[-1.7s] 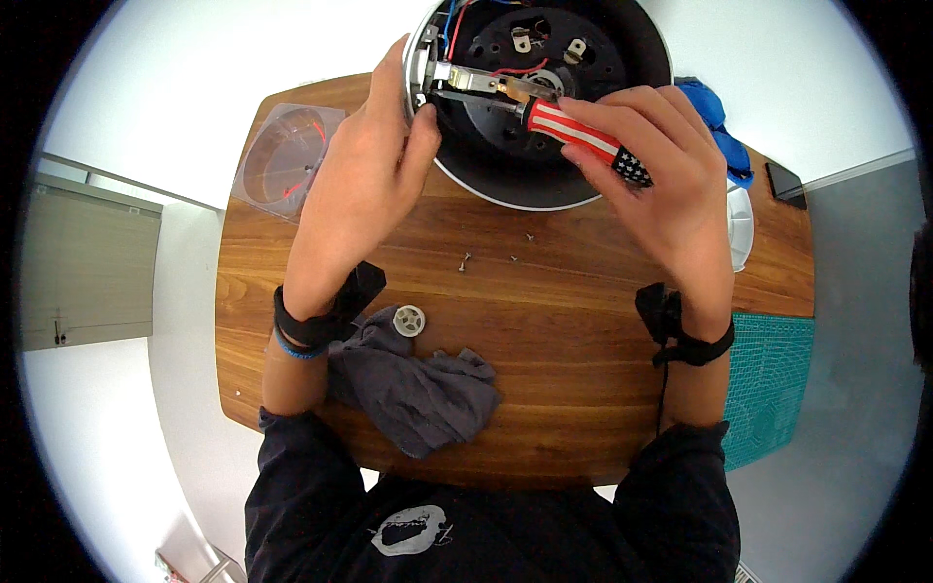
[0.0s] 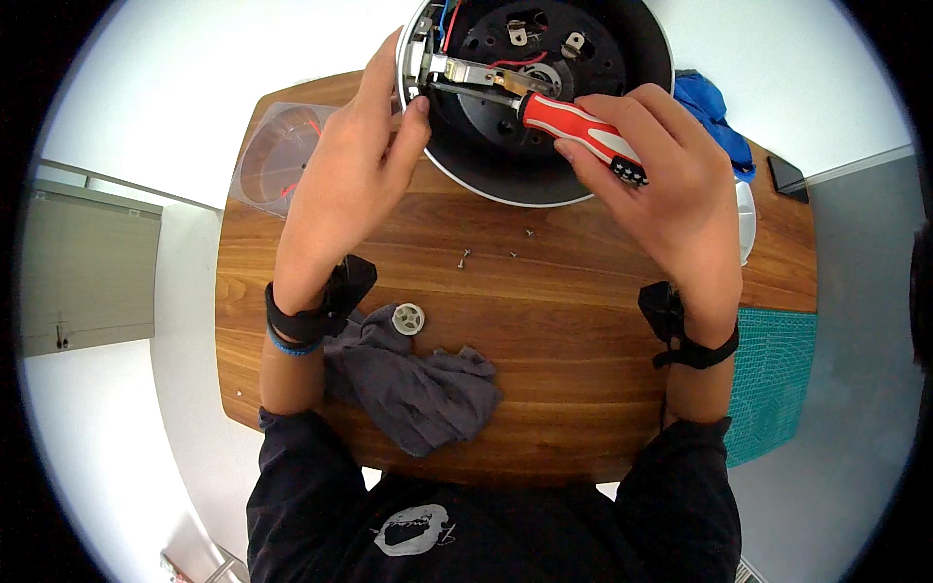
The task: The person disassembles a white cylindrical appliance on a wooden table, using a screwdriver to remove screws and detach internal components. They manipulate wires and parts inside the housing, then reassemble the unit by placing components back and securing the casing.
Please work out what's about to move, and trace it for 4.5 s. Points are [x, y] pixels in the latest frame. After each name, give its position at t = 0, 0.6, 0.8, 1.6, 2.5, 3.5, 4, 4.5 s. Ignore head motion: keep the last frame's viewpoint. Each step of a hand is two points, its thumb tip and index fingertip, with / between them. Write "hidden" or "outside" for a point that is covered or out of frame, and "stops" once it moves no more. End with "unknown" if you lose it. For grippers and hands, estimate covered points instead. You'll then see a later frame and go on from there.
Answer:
right hand: [574, 144]/[591, 108] [573, 146]/[604, 132] [573, 148]/[604, 133] [574, 147]/[598, 117] [576, 152]/[580, 118] [570, 146]/[593, 120] [579, 152]/[582, 118] [574, 164]/[564, 105]

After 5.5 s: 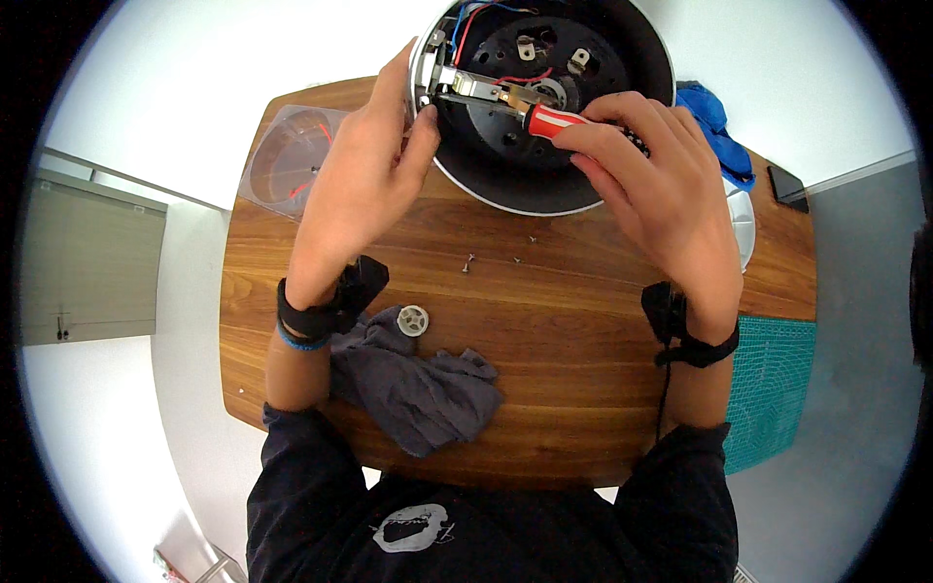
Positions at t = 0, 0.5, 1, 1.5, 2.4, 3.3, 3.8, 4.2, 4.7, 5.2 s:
right hand: [591, 159]/[567, 132] [580, 154]/[567, 113] [566, 159]/[573, 134] [573, 164]/[590, 135] [567, 160]/[581, 136] [573, 155]/[585, 133] [572, 155]/[587, 140] [569, 154]/[586, 141] stops

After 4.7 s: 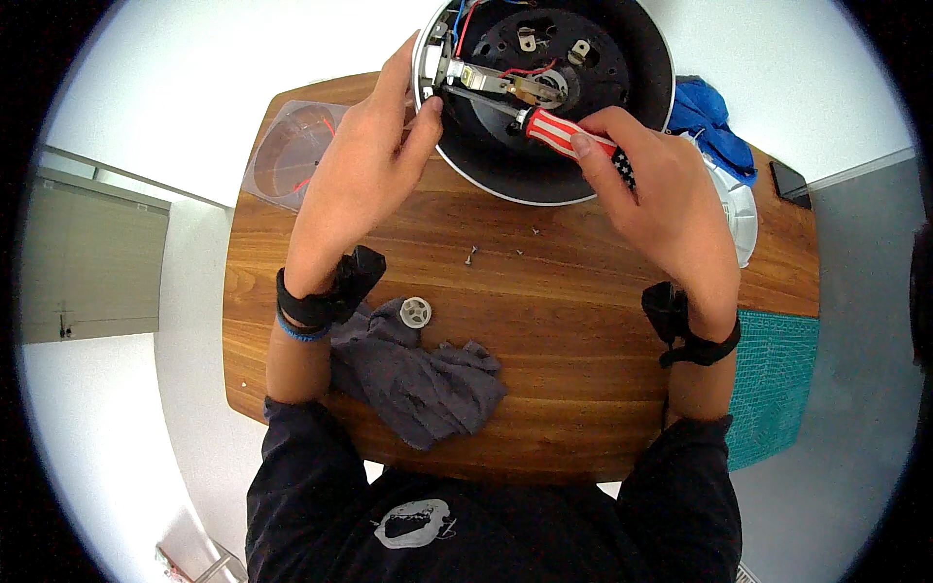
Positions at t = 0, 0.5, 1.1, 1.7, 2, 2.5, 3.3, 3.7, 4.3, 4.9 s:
screwdriver with stars-and-stripes handle: [550, 130] [551, 130] [551, 128] [546, 129] [538, 155] [553, 135] [550, 132] [550, 129] [536, 125] [531, 123]
left hand: [434, 103]/[431, 42] [435, 105]/[430, 40] [435, 104]/[429, 40] [435, 103]/[426, 37] [434, 105]/[426, 39] [436, 104]/[431, 39] [438, 105]/[432, 37] [439, 108]/[427, 38] [427, 103]/[418, 42] [419, 104]/[409, 47]
right hand: [576, 145]/[590, 140] [576, 145]/[589, 139] [576, 144]/[590, 140] [566, 158]/[586, 141] [559, 182]/[575, 146] [573, 165]/[587, 138] [572, 165]/[583, 140] [568, 148]/[586, 134] [553, 145]/[568, 122] [551, 146]/[554, 111]

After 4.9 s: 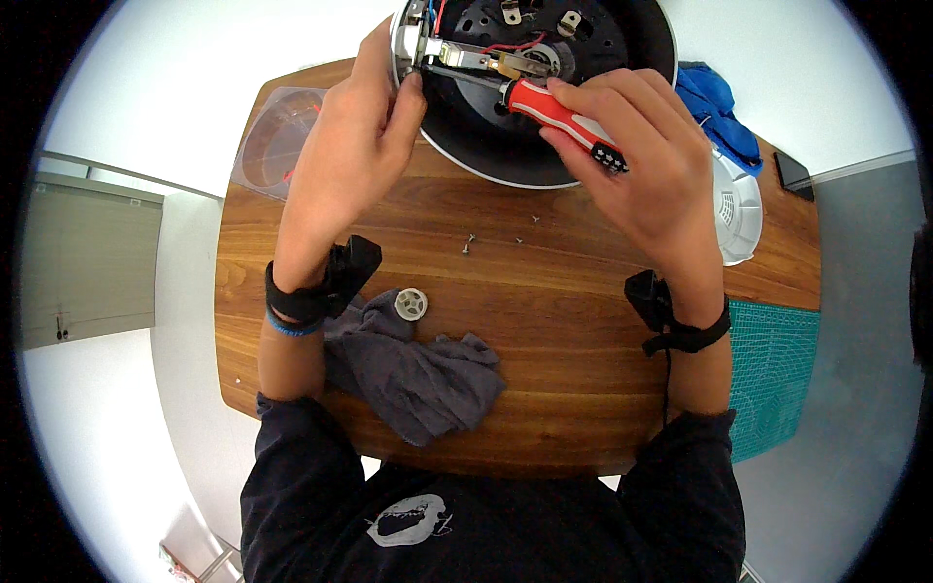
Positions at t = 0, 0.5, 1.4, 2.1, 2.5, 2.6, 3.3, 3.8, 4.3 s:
right hand: [554, 128]/[558, 91] [558, 118]/[574, 88] [559, 127]/[572, 88] [561, 135]/[566, 97] [558, 145]/[559, 97] [553, 145]/[559, 102] [557, 138]/[560, 96] [555, 140]/[549, 99] [548, 146]/[547, 102]

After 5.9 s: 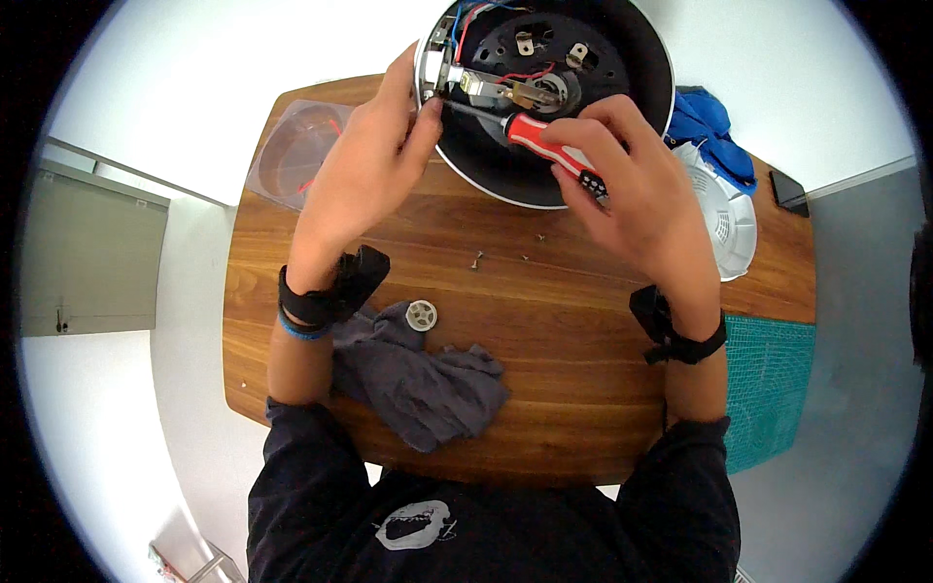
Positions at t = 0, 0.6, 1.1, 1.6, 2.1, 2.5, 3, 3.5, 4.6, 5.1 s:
right hand: [566, 167]/[552, 132] [572, 169]/[570, 132] [566, 154]/[577, 113] [566, 166]/[576, 131] [576, 146]/[590, 127] [563, 155]/[578, 127] [565, 165]/[569, 131] [553, 158]/[567, 118] [559, 154]/[573, 109] [556, 157]/[567, 130]

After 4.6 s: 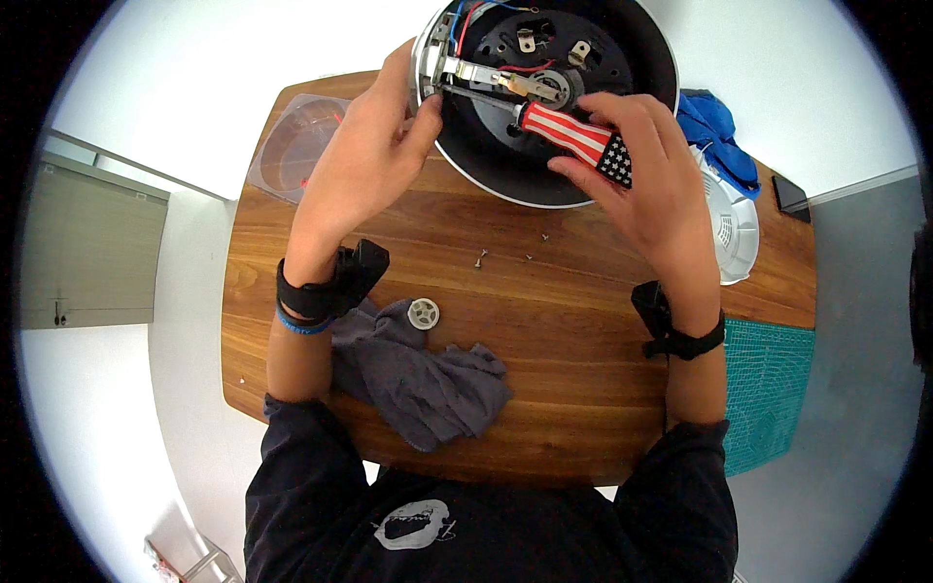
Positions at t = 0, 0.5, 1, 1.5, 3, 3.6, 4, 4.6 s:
right hand: [567, 155]/[583, 110] [564, 157]/[577, 131] [571, 158]/[575, 127] [565, 155]/[573, 133] [572, 159]/[569, 142] [568, 157]/[576, 127] [569, 152]/[582, 120] [574, 154]/[570, 127]

